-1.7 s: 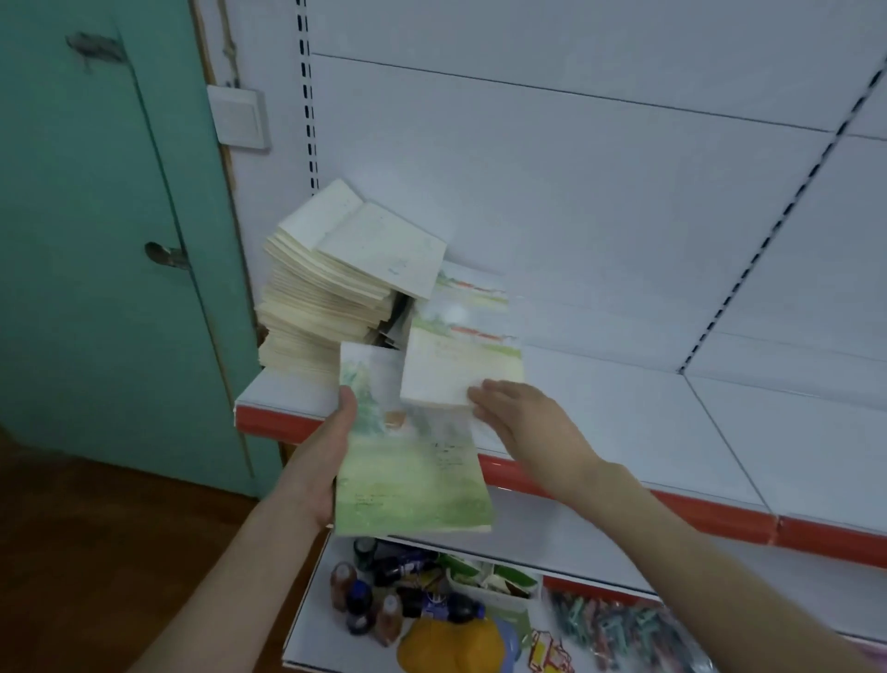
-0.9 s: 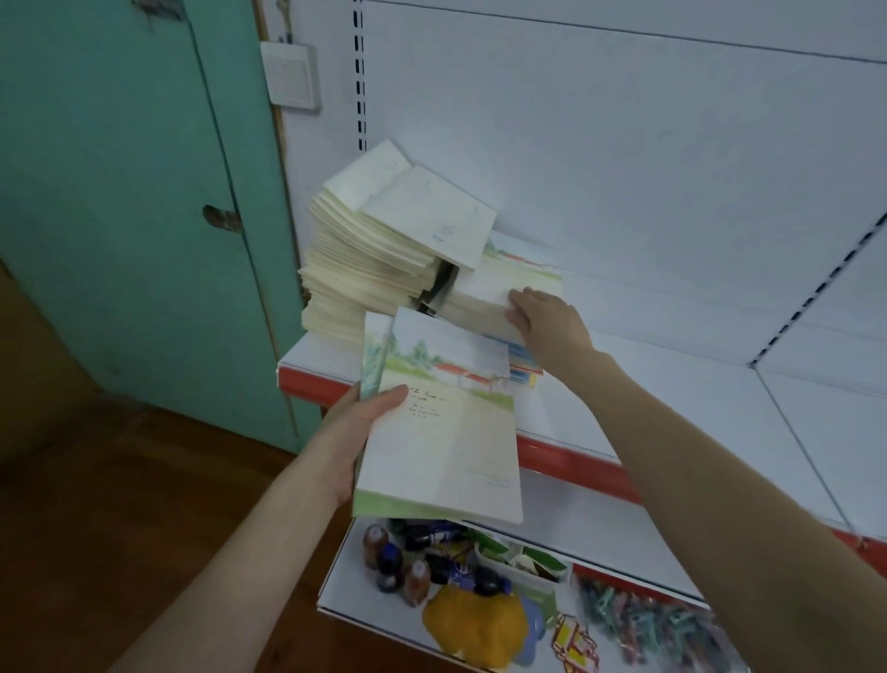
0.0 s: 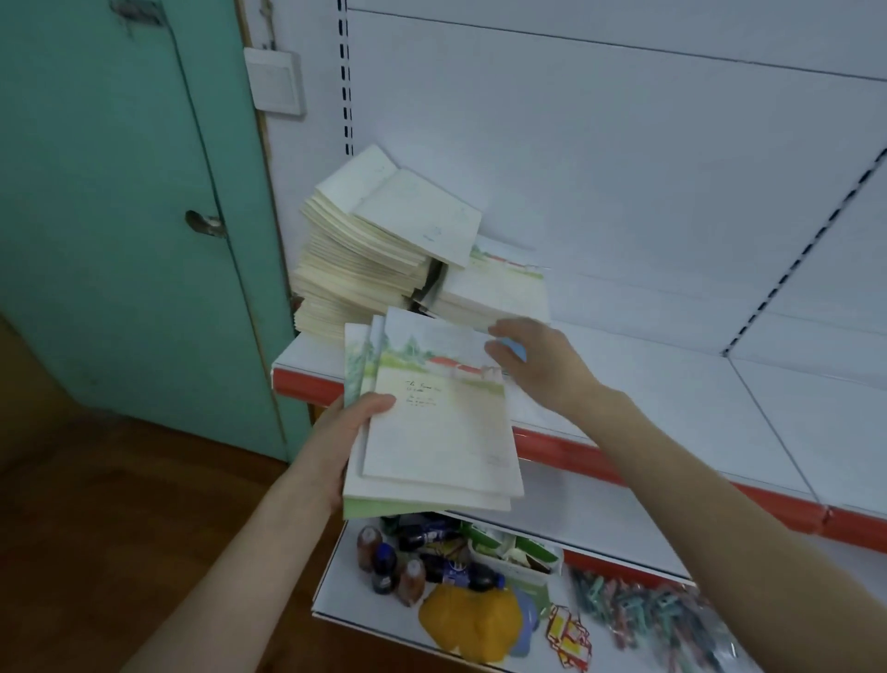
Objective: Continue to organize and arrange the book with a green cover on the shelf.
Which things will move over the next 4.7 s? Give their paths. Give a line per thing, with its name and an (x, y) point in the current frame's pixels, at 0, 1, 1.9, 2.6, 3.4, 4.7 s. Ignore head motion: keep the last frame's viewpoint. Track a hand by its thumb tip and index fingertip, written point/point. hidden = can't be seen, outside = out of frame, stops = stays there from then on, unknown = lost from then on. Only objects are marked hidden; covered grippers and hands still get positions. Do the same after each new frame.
green meadow cover notebook: (356, 444) (370, 466) (863, 579) outside outside outside
cream notebook with red-roofed house: (443, 405) (388, 419) hidden hidden hidden hidden
cream notebook with red-roofed house: (496, 284) (446, 425) outside outside outside outside
left hand: (393, 401)/(399, 389) (408, 404)/(415, 397) outside outside outside outside
right hand: (488, 338)/(487, 322) (484, 518)/(471, 494) outside outside outside outside

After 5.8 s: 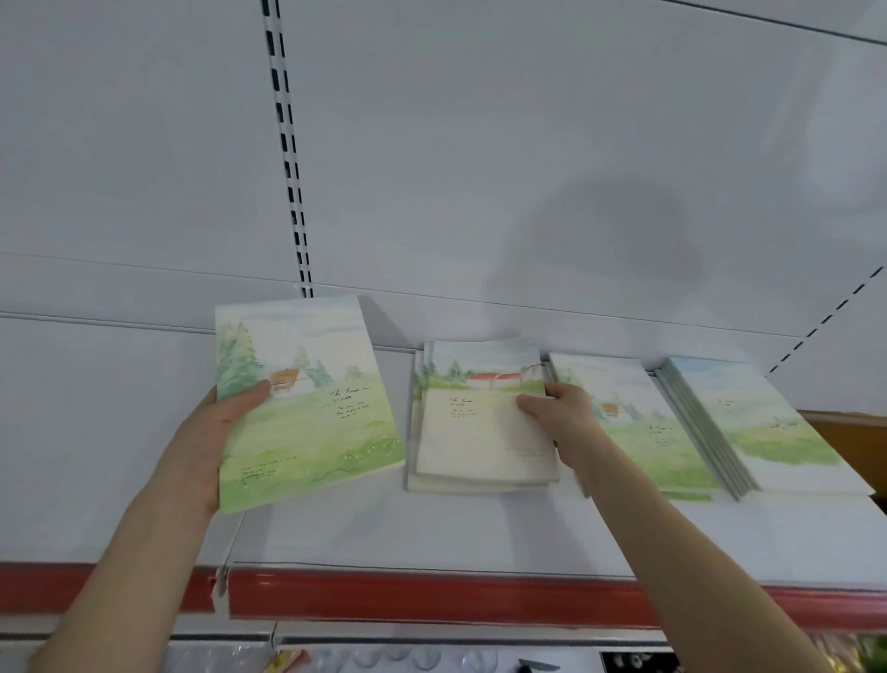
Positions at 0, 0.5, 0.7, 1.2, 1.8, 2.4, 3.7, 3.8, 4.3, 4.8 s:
green meadow cover notebook: (305, 402) (371, 402) (459, 397) (639, 416) (622, 423) (623, 424) hidden hidden hidden hidden
cream notebook with red-roofed house: (485, 413) (500, 419) (555, 425) (555, 425) (555, 425) (555, 425) hidden hidden hidden hidden
left hand: (274, 388)/(278, 367) (343, 385)/(345, 362) (429, 381)/(433, 364) (601, 391)/(587, 371) (590, 415)/(574, 388) (593, 409)/(575, 379) unknown
right hand: (519, 401)/(517, 395) (532, 377)/(540, 362) (539, 368)/(527, 373) (699, 399)/(689, 386) (677, 417)/(670, 426) (678, 414)/(666, 416) outside outside unknown

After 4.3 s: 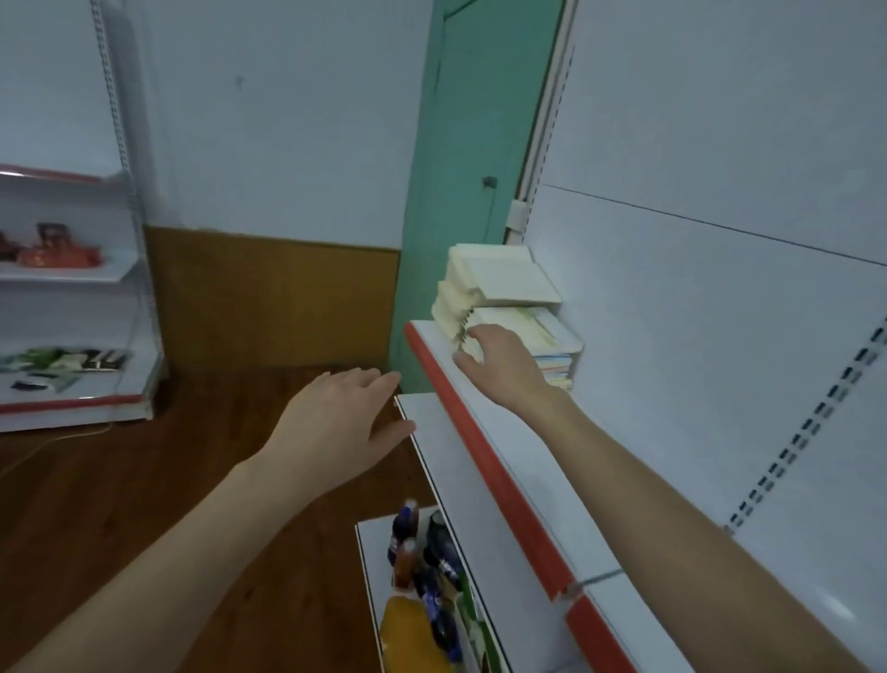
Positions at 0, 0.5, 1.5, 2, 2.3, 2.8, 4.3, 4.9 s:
cream notebook with red-roofed house: (527, 330) (527, 330) (442, 327) (412, 352) (406, 347) (409, 359) (410, 325) (402, 322)
mint notebook with tree cover: hidden hidden (463, 284) (463, 284) (489, 305) (404, 282) (396, 302) (387, 294)
mint notebook with tree cover: hidden hidden hidden hidden hidden (455, 278) (397, 328) (394, 320)
left hand: (427, 409)/(416, 349) (402, 313)/(408, 290) (431, 290)/(437, 320) (404, 319)/(409, 319) (400, 313)/(406, 313) (407, 301)/(419, 327) (395, 326)/(412, 338) (393, 316)/(406, 327)
right hand: (458, 350)/(470, 336) (466, 320)/(488, 312) (394, 305)/(427, 318) (461, 310)/(483, 312) (487, 330)/(502, 336) (395, 312)/(416, 329) (460, 318)/(475, 320) (462, 324)/(463, 341)

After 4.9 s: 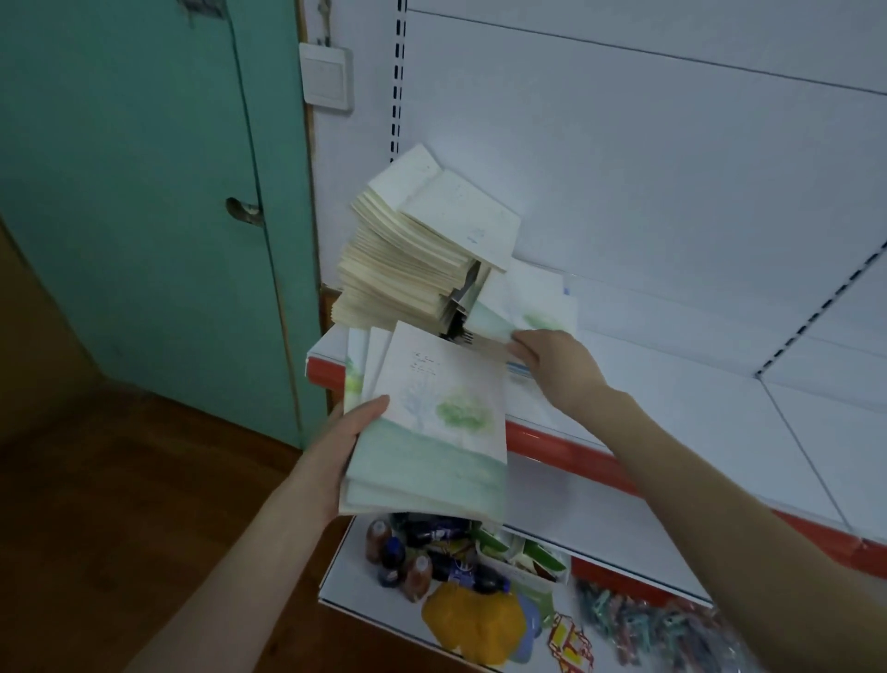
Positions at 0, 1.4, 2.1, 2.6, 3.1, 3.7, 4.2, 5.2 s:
cream notebook with red-roofed house: (355, 382) outside outside outside outside outside outside outside
mint notebook with tree cover: (524, 308) outside outside outside outside outside outside outside
left hand: (392, 400)/(395, 392) outside outside outside outside outside outside outside
right hand: (513, 339)/(527, 362) outside outside outside outside outside outside outside

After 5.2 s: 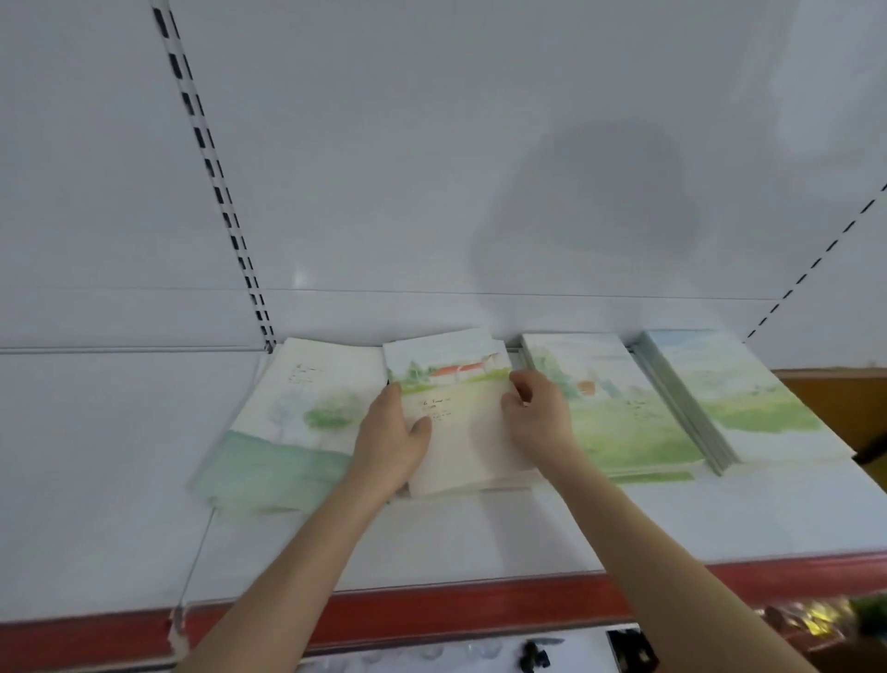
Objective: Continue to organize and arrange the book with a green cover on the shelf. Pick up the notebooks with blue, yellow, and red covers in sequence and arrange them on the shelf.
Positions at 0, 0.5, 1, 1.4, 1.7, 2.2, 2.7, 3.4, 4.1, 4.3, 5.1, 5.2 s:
left hand: (422, 409)/(402, 383) (432, 416)/(417, 375) (434, 410)/(419, 386) (323, 465)/(322, 440) outside unknown
right hand: (516, 396)/(512, 382) (509, 401)/(523, 373) (510, 401)/(519, 386) (405, 330)/(410, 303) (83, 336)/(115, 292) outside unknown

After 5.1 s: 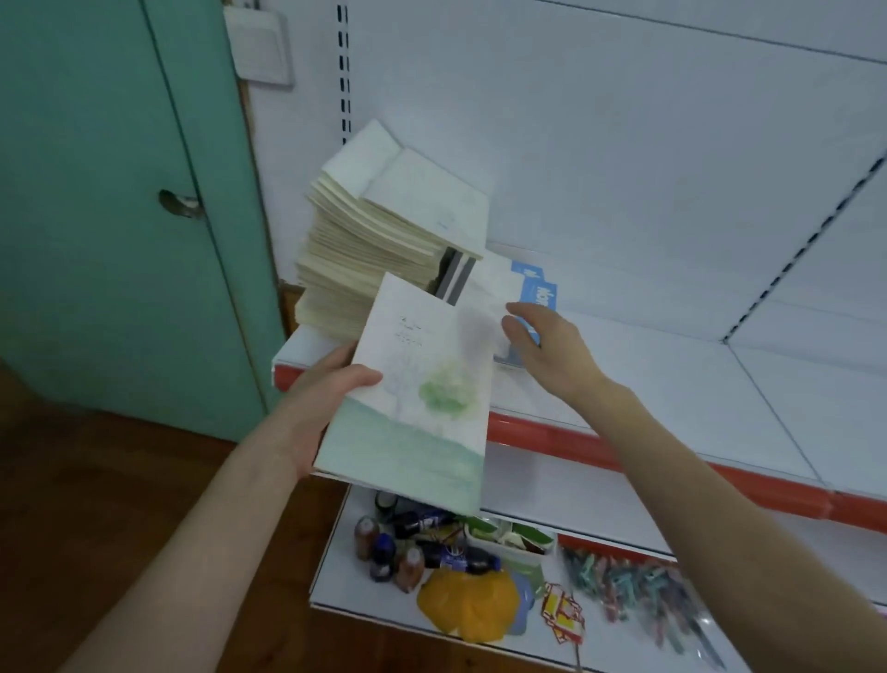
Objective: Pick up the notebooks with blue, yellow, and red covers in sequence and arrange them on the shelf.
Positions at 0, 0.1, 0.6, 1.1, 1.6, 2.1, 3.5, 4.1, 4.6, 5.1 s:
mint notebook with tree cover: (413, 395) (383, 400) (396, 437) (329, 443) (342, 411) (327, 417) (468, 449) outside outside outside
blue and white notebook: (510, 298) (507, 303) (463, 353) (395, 413) (415, 418) (339, 409) hidden hidden hidden hidden
blue and white notebook: hidden hidden (499, 291) (493, 291) (479, 339) (406, 411) hidden hidden hidden hidden
blue and white notebook: hidden hidden hidden hidden (504, 284) (496, 297) (581, 464) outside outside outside
left hand: (382, 374)/(392, 348) (356, 384)/(360, 361) (353, 367)/(393, 386) (367, 421)/(378, 415) (363, 380)/(397, 394) (366, 418)/(373, 409) (504, 420)/(532, 438) outside outside outside
right hand: (504, 317)/(505, 299) (480, 335)/(494, 308) (451, 423)/(446, 394) (478, 329)/(487, 303) (476, 384)/(482, 394) (467, 328)/(485, 309) (632, 464)/(619, 472) outside outside outside

